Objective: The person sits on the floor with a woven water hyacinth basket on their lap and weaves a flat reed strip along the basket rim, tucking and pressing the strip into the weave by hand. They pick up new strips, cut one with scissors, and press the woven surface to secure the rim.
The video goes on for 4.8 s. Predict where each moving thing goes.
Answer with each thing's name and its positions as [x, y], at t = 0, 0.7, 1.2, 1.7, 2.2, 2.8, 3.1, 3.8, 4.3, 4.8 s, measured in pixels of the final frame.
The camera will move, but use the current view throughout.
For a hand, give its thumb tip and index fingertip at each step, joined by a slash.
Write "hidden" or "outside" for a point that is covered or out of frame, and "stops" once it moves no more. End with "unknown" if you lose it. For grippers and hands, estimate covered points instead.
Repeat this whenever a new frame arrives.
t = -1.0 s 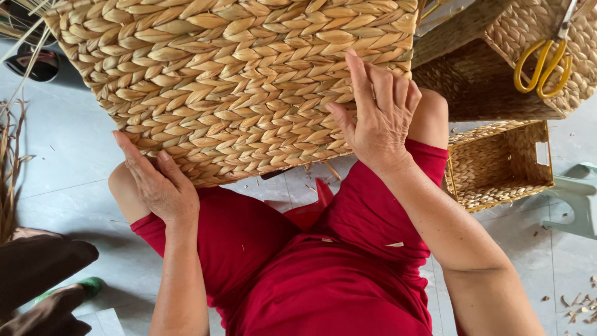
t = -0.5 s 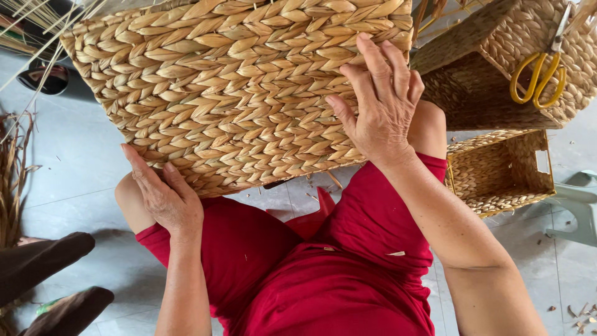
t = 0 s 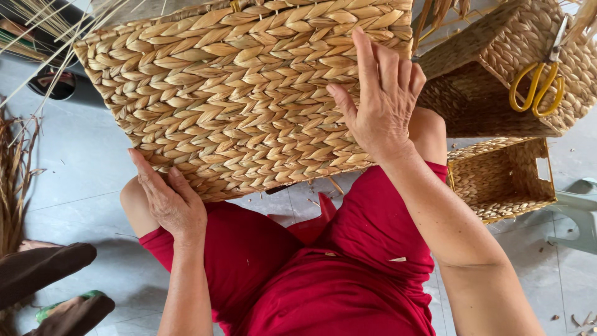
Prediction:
large woven water hyacinth basket: [254, 97] [257, 94] [258, 89] [286, 71] [297, 82] [302, 77] [299, 78] [293, 82] [290, 79] [285, 79]
left hand: [173, 168]/[131, 152] [175, 165]/[132, 149] [175, 159]/[133, 142] [275, 165]/[261, 137] [266, 171]/[247, 141] [283, 175]/[255, 127] [296, 159]/[259, 107] [297, 149]/[259, 107] [304, 138]/[275, 101] [306, 134]/[266, 91]
right hand: [331, 87]/[361, 41] [338, 70]/[356, 34] [332, 63]/[352, 31] [330, 124]/[340, 86] [303, 146]/[298, 122] [288, 150]/[284, 123] [296, 126]/[296, 101] [303, 111]/[310, 84] [305, 125]/[305, 99] [302, 106]/[307, 76]

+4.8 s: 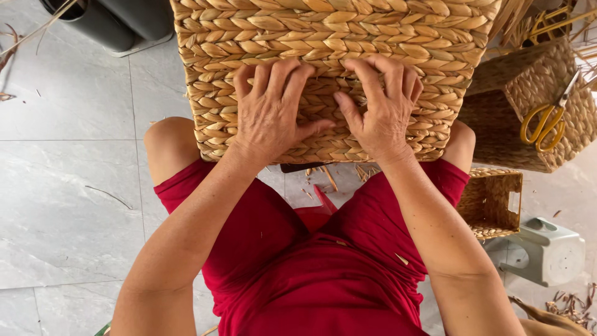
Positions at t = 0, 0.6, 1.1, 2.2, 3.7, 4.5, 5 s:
large woven water hyacinth basket: [328, 63] [324, 67] [324, 67] [322, 69] [337, 73] [354, 66] [355, 66]
left hand: [334, 123]/[308, 70] [332, 119]/[310, 63] [333, 115]/[309, 61] [337, 102]/[308, 42] [193, 4]/outside [259, 61]/[247, 48] [257, 58]/[246, 39]
right hand: [335, 95]/[351, 66] [335, 94]/[353, 65] [330, 94]/[351, 64] [324, 78]/[345, 45] outside [294, 71]/[285, 54] [314, 64]/[310, 48]

